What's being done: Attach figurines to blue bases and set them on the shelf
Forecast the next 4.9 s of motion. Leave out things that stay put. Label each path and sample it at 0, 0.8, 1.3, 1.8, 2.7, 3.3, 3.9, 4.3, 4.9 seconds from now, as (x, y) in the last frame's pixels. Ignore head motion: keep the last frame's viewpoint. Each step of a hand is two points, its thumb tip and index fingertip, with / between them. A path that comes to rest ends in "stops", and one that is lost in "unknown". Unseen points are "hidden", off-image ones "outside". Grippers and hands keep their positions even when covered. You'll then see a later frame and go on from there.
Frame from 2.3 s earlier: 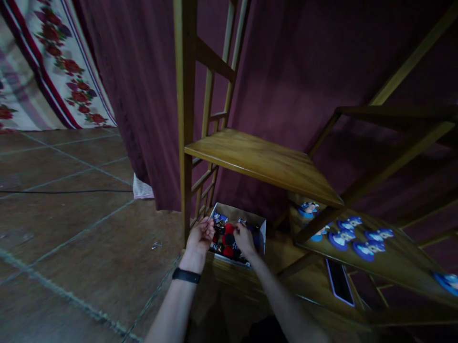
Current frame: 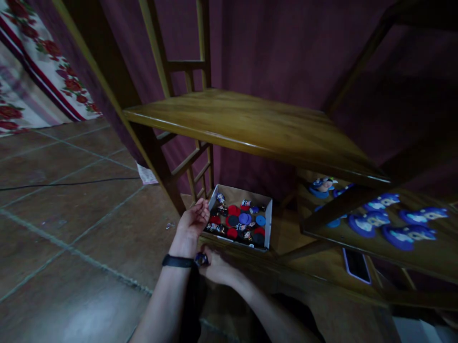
small dark figurine: (202, 258) (226, 224) hidden hidden hidden hidden hidden hidden hidden
round blue base: (245, 219) (245, 219) (245, 219) (245, 219) (246, 219) (238, 216) (235, 212) stops
white figurine with purple hair: hidden hidden hidden hidden (252, 215) (248, 213) (246, 208) stops
left hand: (203, 206)/(203, 200) (202, 206)/(202, 199) (204, 205)/(204, 199) (205, 206)/(205, 200) (220, 210)/(219, 204) (238, 215)/(236, 212) stops
right hand: (201, 270)/(195, 258) (223, 229)/(224, 222) (249, 224)/(249, 217) unknown

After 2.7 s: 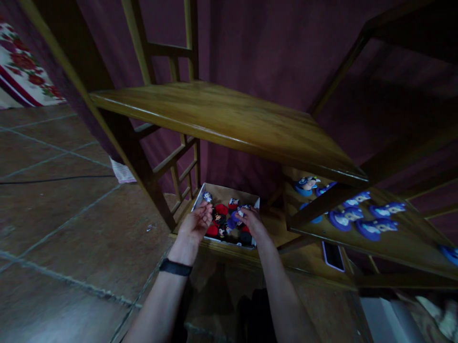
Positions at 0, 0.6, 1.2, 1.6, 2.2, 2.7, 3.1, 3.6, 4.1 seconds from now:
round blue base: (234, 218) (226, 216) stops
white figurine with purple hair: (240, 214) (236, 213) (234, 207) (232, 209) (233, 208) (233, 210) stops
left hand: (207, 210)/(207, 204) (226, 215)/(224, 212) (223, 213)/(222, 211) (224, 212)/(222, 213) (224, 212)/(223, 213) (225, 214)/(222, 214) (229, 214)/(225, 214) stops
right hand: (242, 209)/(243, 208) (238, 208)/(237, 206) (232, 210)/(234, 205) (229, 211)/(232, 205) (230, 211)/(233, 205) (230, 213)/(231, 208) stops

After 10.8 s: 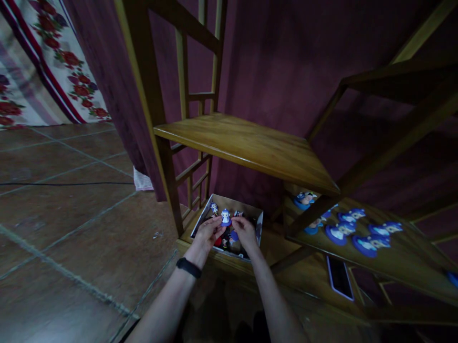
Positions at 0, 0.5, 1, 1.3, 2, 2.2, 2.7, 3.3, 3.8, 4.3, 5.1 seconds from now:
white figurine with purple hair: (225, 216) (227, 216) (228, 215) (235, 218) (235, 220) (235, 221) (230, 217) (227, 215) (228, 216) (231, 217) (230, 222)
left hand: (222, 221)/(222, 218) (223, 220)/(223, 218) (225, 221)/(224, 218) (229, 222)/(224, 217) (230, 227)/(227, 222) (228, 228)/(226, 222) (225, 225)/(225, 218) (224, 224)/(224, 219) (225, 224)/(225, 219) stops

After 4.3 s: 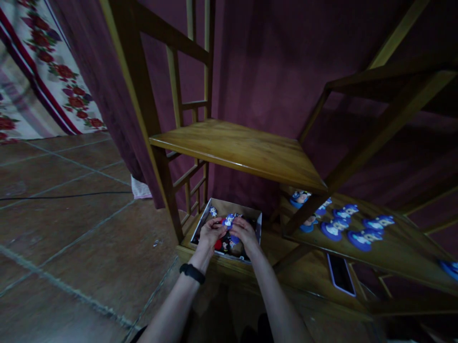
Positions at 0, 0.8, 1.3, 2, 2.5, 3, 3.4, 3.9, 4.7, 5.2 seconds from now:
round blue base: (227, 224) (227, 222) (228, 223) (229, 227) (230, 231) (229, 229) (229, 227) (230, 225) (231, 235) (234, 288)
white figurine with purple hair: (230, 220) (229, 225) (223, 223) (229, 223) (230, 225) (229, 223) (229, 222) (231, 219) (232, 227) (235, 275)
left hand: (228, 226)/(223, 220) (227, 226)/(224, 219) (226, 228)/(223, 222) (227, 227)/(226, 223) (228, 229)/(226, 225) (227, 227)/(225, 224) (228, 229)/(226, 224) (225, 225)/(225, 222) (226, 236)/(228, 235) (228, 282)/(228, 275)
right hand: (231, 225)/(232, 220) (232, 226)/(231, 219) (233, 223)/(232, 217) (233, 225)/(232, 218) (233, 227)/(233, 223) (232, 227)/(233, 222) (231, 228)/(234, 222) (234, 225)/(236, 222) (238, 237)/(236, 235) (243, 293)/(241, 283)

